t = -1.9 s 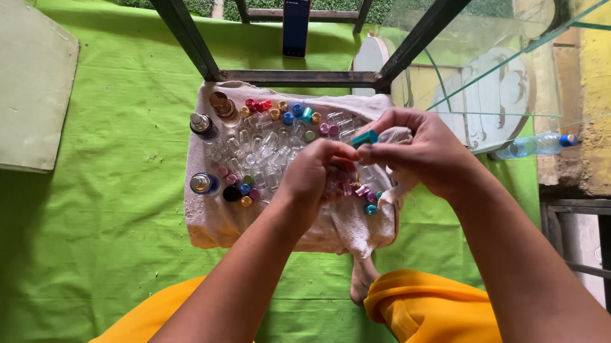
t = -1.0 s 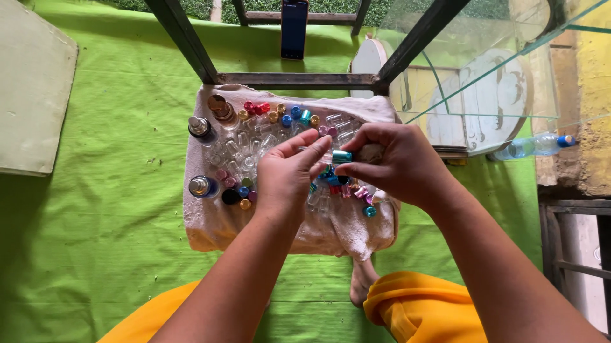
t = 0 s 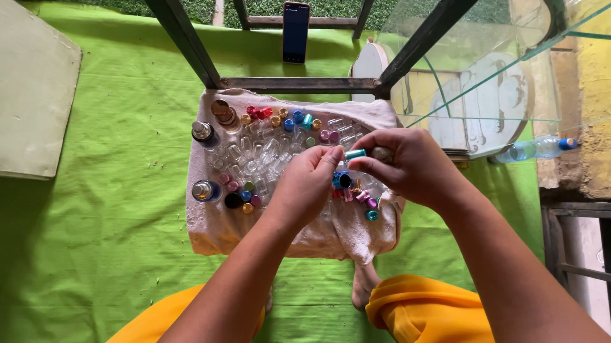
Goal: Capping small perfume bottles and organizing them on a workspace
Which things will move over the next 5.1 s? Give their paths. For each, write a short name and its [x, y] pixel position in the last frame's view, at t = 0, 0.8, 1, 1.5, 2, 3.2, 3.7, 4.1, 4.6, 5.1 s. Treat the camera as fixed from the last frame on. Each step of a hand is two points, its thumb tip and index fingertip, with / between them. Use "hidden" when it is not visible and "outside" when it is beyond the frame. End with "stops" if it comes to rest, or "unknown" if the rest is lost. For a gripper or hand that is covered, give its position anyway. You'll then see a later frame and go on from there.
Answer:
teal metallic bottle cap: [355, 154] [352, 155] [348, 153] [354, 155] [361, 161] hidden outside outside outside outside
small clear glass bottle: [339, 159] [340, 160] [337, 158] [341, 161] hidden hidden outside outside outside outside
off-white wiping cloth: [383, 157] [389, 190] [394, 194] [391, 197] [393, 197] hidden hidden hidden hidden [440, 188]
left hand: [338, 145]/[345, 159] [347, 158]/[345, 148] [343, 156]/[342, 148] [347, 159]/[347, 155] [356, 169]/[356, 156] outside outside outside outside [303, 166]/[295, 165]
right hand: [355, 167]/[354, 155] [358, 146]/[359, 161] [358, 149]/[355, 162] [360, 151]/[356, 161] [362, 150]/[371, 176] unknown

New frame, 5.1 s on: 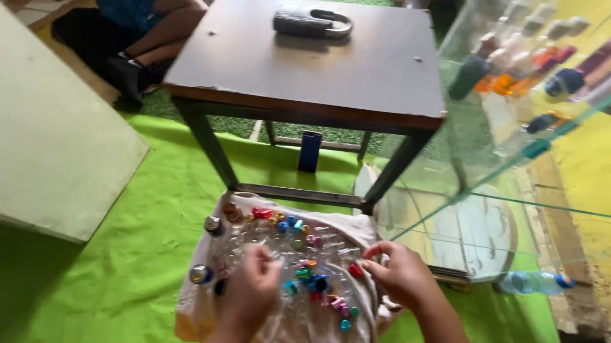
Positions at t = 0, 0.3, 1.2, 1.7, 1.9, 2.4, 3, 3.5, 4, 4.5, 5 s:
small clear glass bottle: hidden [275, 269] [327, 305] [310, 274] [316, 270] [323, 283] [305, 273] [316, 269] stops
off-white wiping cloth: [390, 303] [370, 310] [362, 308] [359, 289] [334, 285] [336, 282] [315, 274] [322, 268] [325, 266] [330, 266] [326, 262]
left hand: [276, 265]/[271, 263] [278, 277]/[284, 278] [329, 291]/[332, 309] [310, 268]/[324, 273] [313, 263]/[315, 272] [322, 279]/[329, 286] [312, 263]/[316, 281] [319, 270]/[318, 264] [309, 251]/[316, 286] [317, 271]/[316, 263] [306, 246]/[316, 280]
right hand: [362, 265]/[365, 264] [349, 288]/[355, 288] [338, 311]/[352, 317] [373, 259]/[353, 257] [337, 261]/[329, 261] [332, 263]/[331, 269] [309, 274]/[310, 266] [319, 266]/[320, 286] [321, 268]/[329, 290] [331, 264]/[331, 288] [321, 265]/[326, 291]

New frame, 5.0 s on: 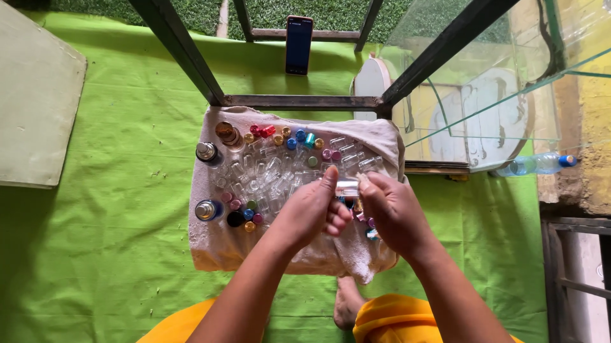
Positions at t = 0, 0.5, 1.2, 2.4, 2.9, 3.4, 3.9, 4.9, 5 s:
off-white wiping cloth: [364, 182] [368, 191] [375, 204] [365, 204] [368, 204] [371, 223] [366, 203] [378, 233] [375, 231]
left hand: [336, 167]/[350, 202] [353, 196]/[350, 183] [352, 193]/[343, 178] [341, 180]/[338, 187] [342, 182]/[345, 179] [340, 183]/[342, 182] [330, 190]/[332, 214] [346, 184]/[339, 190] [344, 182]/[336, 192]
right hand: [358, 186]/[364, 213] [368, 185]/[371, 210] [368, 169]/[361, 189] [339, 199]/[336, 190] [340, 199]/[337, 193] [344, 188]/[343, 189] [342, 200]/[339, 192] [352, 195]/[347, 196] [346, 200]/[342, 194]

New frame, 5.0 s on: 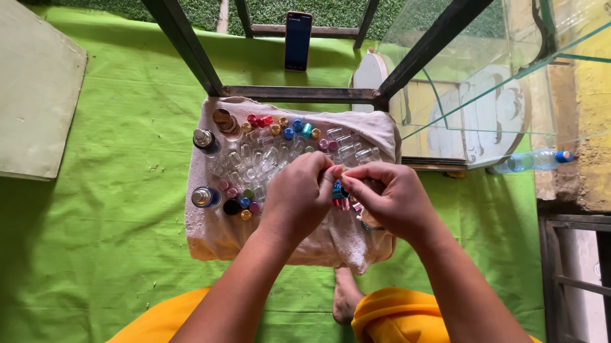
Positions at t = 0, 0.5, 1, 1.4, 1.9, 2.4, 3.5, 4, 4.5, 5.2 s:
small clear glass bottle: hidden hidden [327, 187] [331, 189] [328, 189] [329, 191] [337, 181] [347, 188] [339, 173] hidden
off-white wiping cloth: [369, 215] [365, 189] [361, 187] [359, 189] [356, 189] [357, 190] [360, 211] [362, 212] stops
left hand: [339, 167]/[331, 177] [332, 181]/[324, 195] [322, 139]/[329, 176] [325, 141]/[332, 169] [322, 138]/[328, 165] [323, 139]/[330, 165] [325, 148]/[345, 169] [348, 191]/[351, 192] [340, 163]/[335, 176] [335, 173]/[336, 184]
right hand: [341, 185]/[337, 178] [337, 190]/[335, 182] [345, 187]/[342, 184] [345, 189]/[341, 186] [347, 195]/[339, 191] [347, 197]/[339, 188] [344, 179]/[359, 208] [352, 166]/[353, 204] [356, 173]/[352, 193] [343, 181]/[340, 181]

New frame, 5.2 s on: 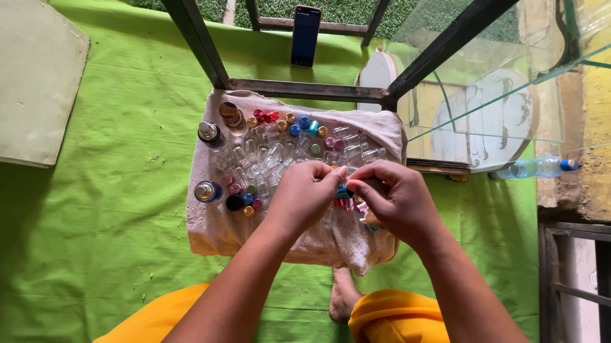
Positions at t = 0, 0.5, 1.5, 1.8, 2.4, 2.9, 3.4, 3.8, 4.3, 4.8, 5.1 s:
small clear glass bottle: hidden hidden [340, 188] [340, 190] [335, 191] [336, 195] [343, 181] [342, 179] [355, 176] [351, 185] [361, 180]
off-white wiping cloth: [372, 212] [373, 204] [373, 193] [374, 194] [375, 194] [378, 196] [378, 189] [380, 207] [386, 220] [375, 193] [386, 213]
left hand: [342, 173]/[342, 184] [345, 176]/[346, 185] [327, 202]/[347, 187] [332, 202]/[347, 190] [340, 206]/[350, 189] [343, 208]/[350, 193] [346, 180]/[348, 178] [345, 191]/[349, 172] [359, 188]/[361, 168] [343, 165]/[343, 206] [358, 171]/[359, 175]
right hand: [350, 181]/[347, 182] [350, 185]/[349, 169] [354, 196]/[351, 190] [356, 194]/[353, 190] [358, 199]/[354, 191] [360, 200]/[360, 194] [364, 188]/[362, 174] [365, 183]/[361, 187] [376, 168]/[375, 201] [372, 178]/[373, 196] [379, 167]/[380, 194]

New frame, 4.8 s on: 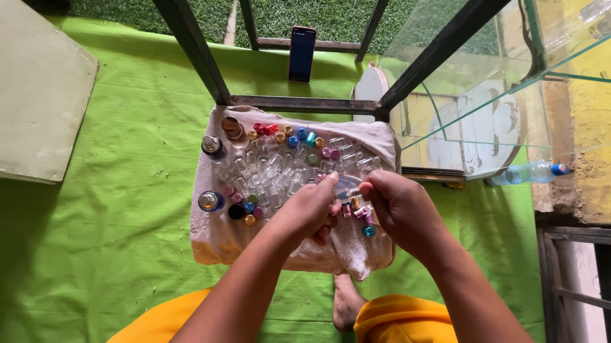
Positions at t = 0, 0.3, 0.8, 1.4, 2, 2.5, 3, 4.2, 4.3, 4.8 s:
small clear glass bottle: [346, 192] [355, 187] [361, 187] [359, 189] [347, 188] [308, 159] hidden hidden hidden hidden
off-white wiping cloth: [368, 198] [378, 217] [383, 220] [379, 216] [378, 215] [383, 201] [377, 202] [387, 198] stops
left hand: [337, 173]/[339, 213] [351, 179]/[353, 183] [364, 198]/[365, 180] [361, 186]/[350, 206] [346, 169]/[338, 207] [311, 146]/[306, 152] [320, 208]/[302, 216] [314, 170]/[309, 165] [312, 163]/[310, 157] [299, 140]/[306, 135]
right hand: [364, 184]/[366, 202] [370, 174]/[372, 199] [378, 179]/[382, 214] [373, 174]/[376, 200] [370, 180]/[371, 196] [361, 187]/[356, 179] [366, 193]/[361, 174] [378, 170]/[376, 158] stops

